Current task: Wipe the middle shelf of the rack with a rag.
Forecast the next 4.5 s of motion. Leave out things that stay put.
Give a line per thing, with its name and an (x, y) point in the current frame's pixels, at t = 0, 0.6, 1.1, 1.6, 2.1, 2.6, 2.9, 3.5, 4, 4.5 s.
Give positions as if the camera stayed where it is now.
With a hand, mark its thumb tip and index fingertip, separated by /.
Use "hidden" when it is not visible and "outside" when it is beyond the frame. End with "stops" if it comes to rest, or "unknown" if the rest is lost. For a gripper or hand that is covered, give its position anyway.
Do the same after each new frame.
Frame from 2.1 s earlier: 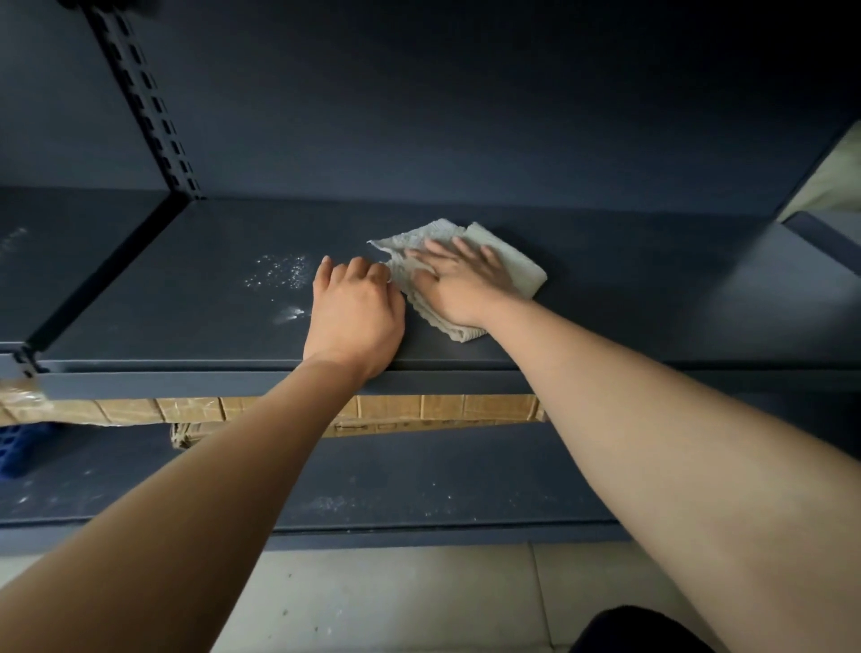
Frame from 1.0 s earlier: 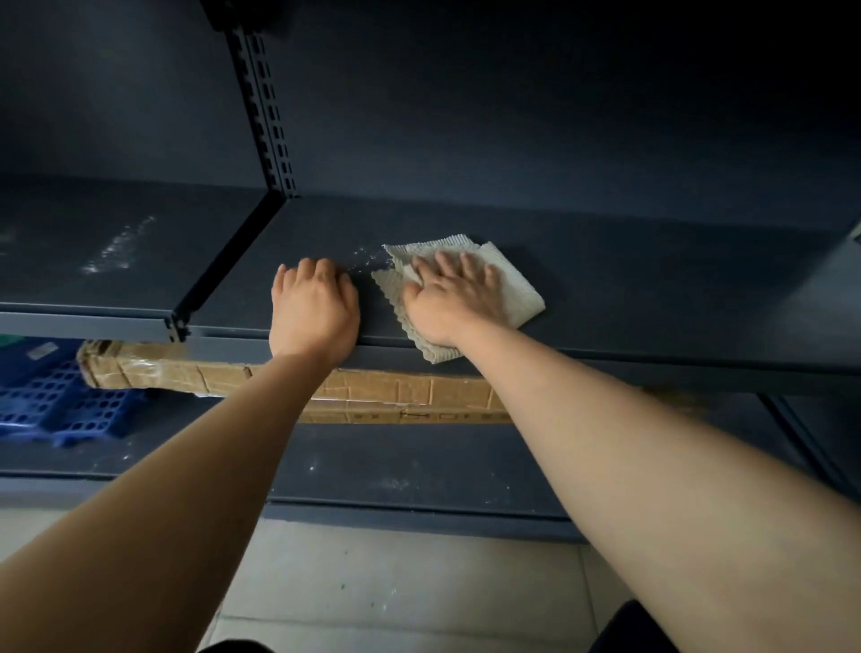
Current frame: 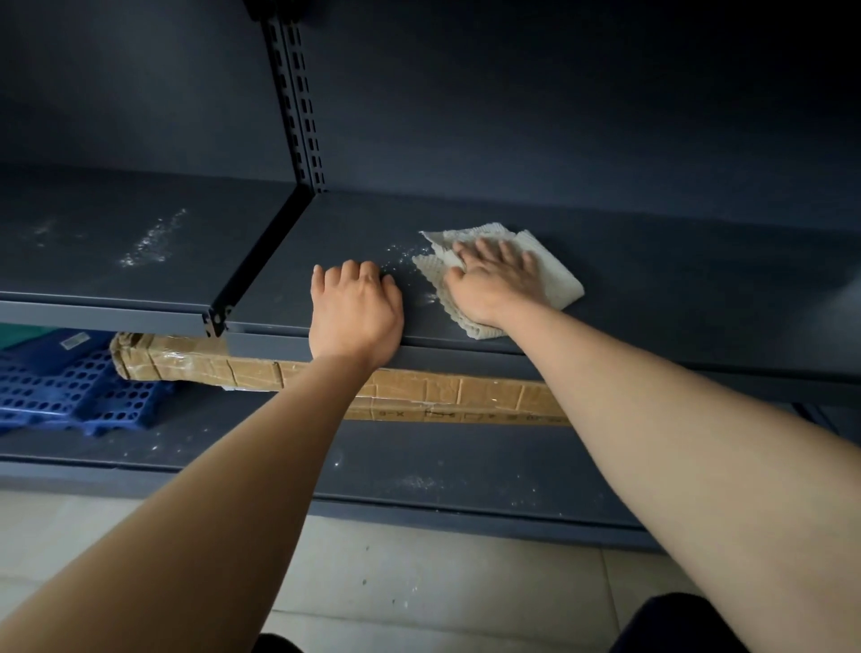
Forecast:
pale grey-beige rag: (498, 277) (485, 288) (485, 287) (395, 263) (440, 295) (658, 315) (764, 322) (823, 299) (823, 293) outside
left hand: (381, 275)/(370, 282) (375, 268)/(366, 279) (299, 272)/(296, 282) (305, 272)/(304, 282) (320, 275)/(316, 290) (584, 292)/(571, 289) (688, 296)/(666, 294) (758, 291)/(733, 288) (766, 298)/(738, 283) (780, 311)/(753, 312)
right hand: (453, 264)/(459, 237) (442, 273)/(437, 249) (437, 275)/(446, 247) (343, 255)/(348, 231) (393, 279)/(395, 253) (614, 291)/(610, 268) (722, 296)/(715, 274) (788, 274)/(781, 253) (791, 272)/(782, 252) outside

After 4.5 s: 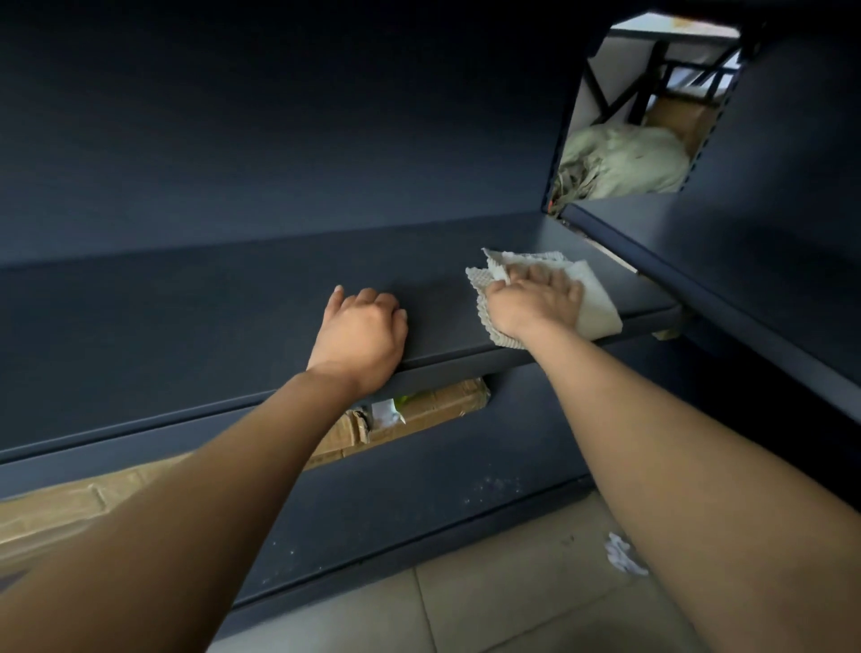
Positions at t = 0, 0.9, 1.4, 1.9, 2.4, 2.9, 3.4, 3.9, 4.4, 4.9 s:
pale grey-beige rag: (543, 296) (19, 384) outside outside outside outside outside outside outside outside
left hand: (397, 305)/(394, 309) outside outside outside outside outside outside outside outside outside
right hand: (500, 282)/(518, 268) outside outside outside outside outside outside outside outside outside

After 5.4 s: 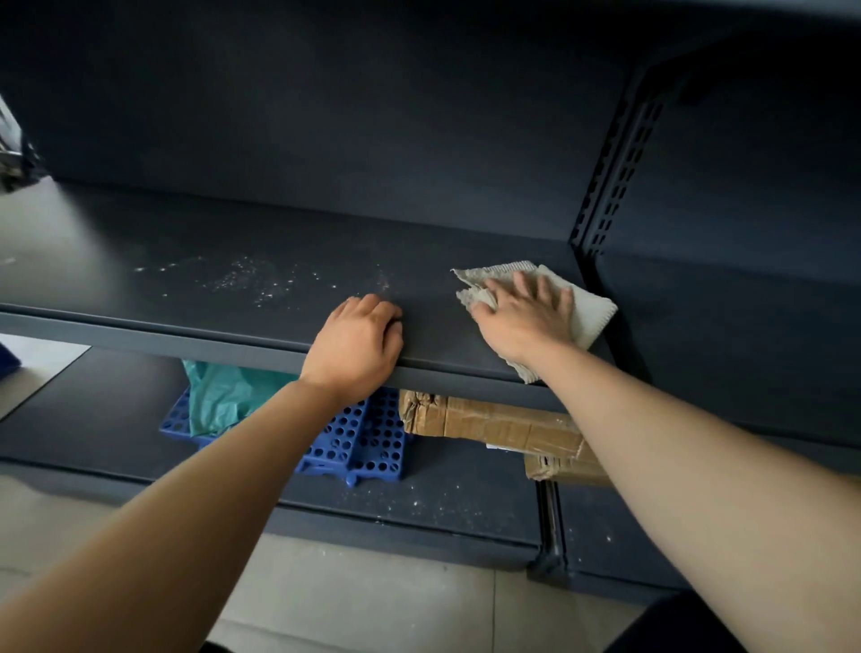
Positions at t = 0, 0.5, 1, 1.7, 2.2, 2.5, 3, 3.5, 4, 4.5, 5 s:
pale grey-beige rag: (535, 311) (467, 305) (414, 269) (485, 310) (317, 301) (328, 300) (391, 307) (297, 258) (290, 254) (377, 277) (207, 285)
left hand: (396, 320)/(395, 311) (348, 311)/(348, 302) (341, 304)/(348, 298) (326, 313)/(323, 310) (212, 316)/(217, 314) (210, 294)/(222, 298) (197, 297)/(215, 297) (199, 302)/(218, 297) (199, 303)/(218, 297) (206, 297)/(221, 293) (73, 284)/(95, 278)
right hand: (480, 301)/(489, 276) (407, 295)/(415, 270) (365, 263)/(363, 245) (432, 302)/(430, 278) (254, 293)/(267, 264) (268, 290)/(279, 264) (335, 289)/(348, 263) (239, 252)/(246, 235) (232, 254)/(237, 234) (322, 271)/(328, 251) (135, 280)/(154, 255)

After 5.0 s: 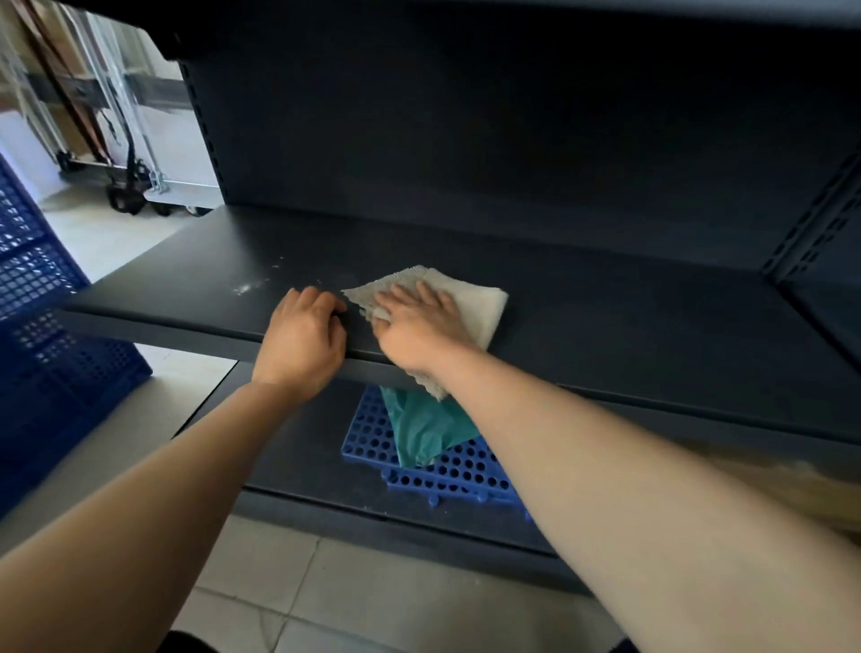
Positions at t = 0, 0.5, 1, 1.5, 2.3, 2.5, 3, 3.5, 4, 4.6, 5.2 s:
pale grey-beige rag: (433, 318) (480, 293) (409, 296) (404, 305) (330, 274) (357, 298) (345, 290) (283, 274) (305, 303) (512, 317) (571, 319)
left hand: (331, 319)/(336, 311) (330, 292)/(340, 287) (316, 294)/(325, 283) (292, 300)/(306, 290) (255, 294)/(264, 291) (259, 292)/(266, 286) (176, 301)/(185, 297) (174, 300)/(189, 299) (196, 308)/(208, 298) (405, 302)/(404, 295) (424, 304)/(432, 296)
right hand: (376, 313)/(376, 286) (426, 285)/(437, 260) (353, 295)/(349, 272) (349, 298)/(355, 270) (274, 273)/(276, 251) (301, 292)/(301, 267) (287, 284)/(299, 256) (224, 274)/(231, 249) (246, 299)/(249, 272) (456, 304)/(458, 279) (517, 303)/(523, 277)

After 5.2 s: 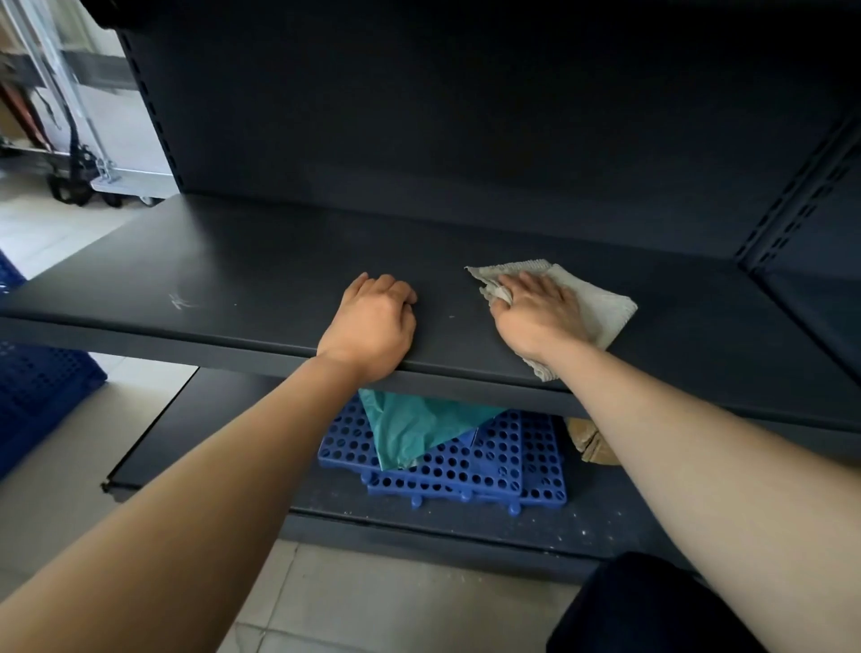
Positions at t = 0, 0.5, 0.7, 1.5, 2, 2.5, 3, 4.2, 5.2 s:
pale grey-beige rag: (554, 311) (427, 306) (379, 300) (254, 260) (268, 282) (253, 244) (183, 245) (97, 301) (469, 316)
left hand: (403, 299)/(410, 290) (303, 311)/(312, 304) (259, 316)/(270, 309) (153, 285)/(157, 271) (156, 275)/(157, 262) (108, 262)/(118, 257) (97, 265)/(100, 250) outside (362, 281)/(363, 274)
right hand: (499, 295)/(504, 268) (365, 296)/(370, 266) (316, 294)/(322, 263) (186, 261)/(192, 235) (200, 280)/(205, 253) (190, 240)/(200, 220) (109, 255)/(106, 238) outside (407, 316)/(406, 286)

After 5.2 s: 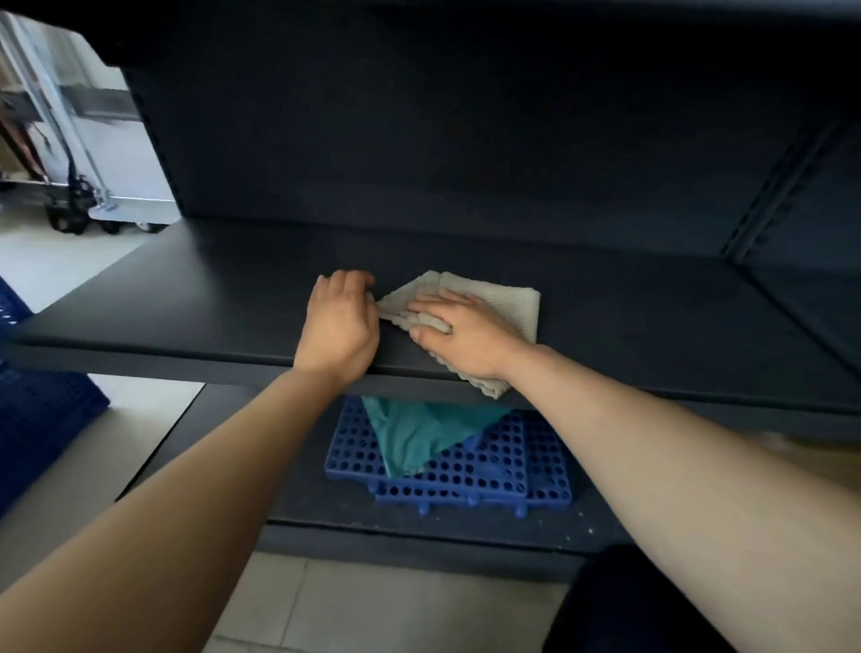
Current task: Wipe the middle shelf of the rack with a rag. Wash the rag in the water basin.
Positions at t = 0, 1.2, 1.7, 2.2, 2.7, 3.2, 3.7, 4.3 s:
pale grey-beige rag: (470, 322) (765, 369) (800, 383) (673, 367) (573, 345) (757, 370) (840, 388) outside
left hand: (365, 293)/(365, 287) (846, 393)/(813, 346) outside/(857, 368) (721, 387)/(714, 345) (617, 364)/(605, 322) (821, 388)/(800, 346) outside outside
right hand: (410, 324)/(407, 296) outside/(860, 312) outside (755, 306)/(743, 293) (689, 344)/(690, 315) outside outside outside

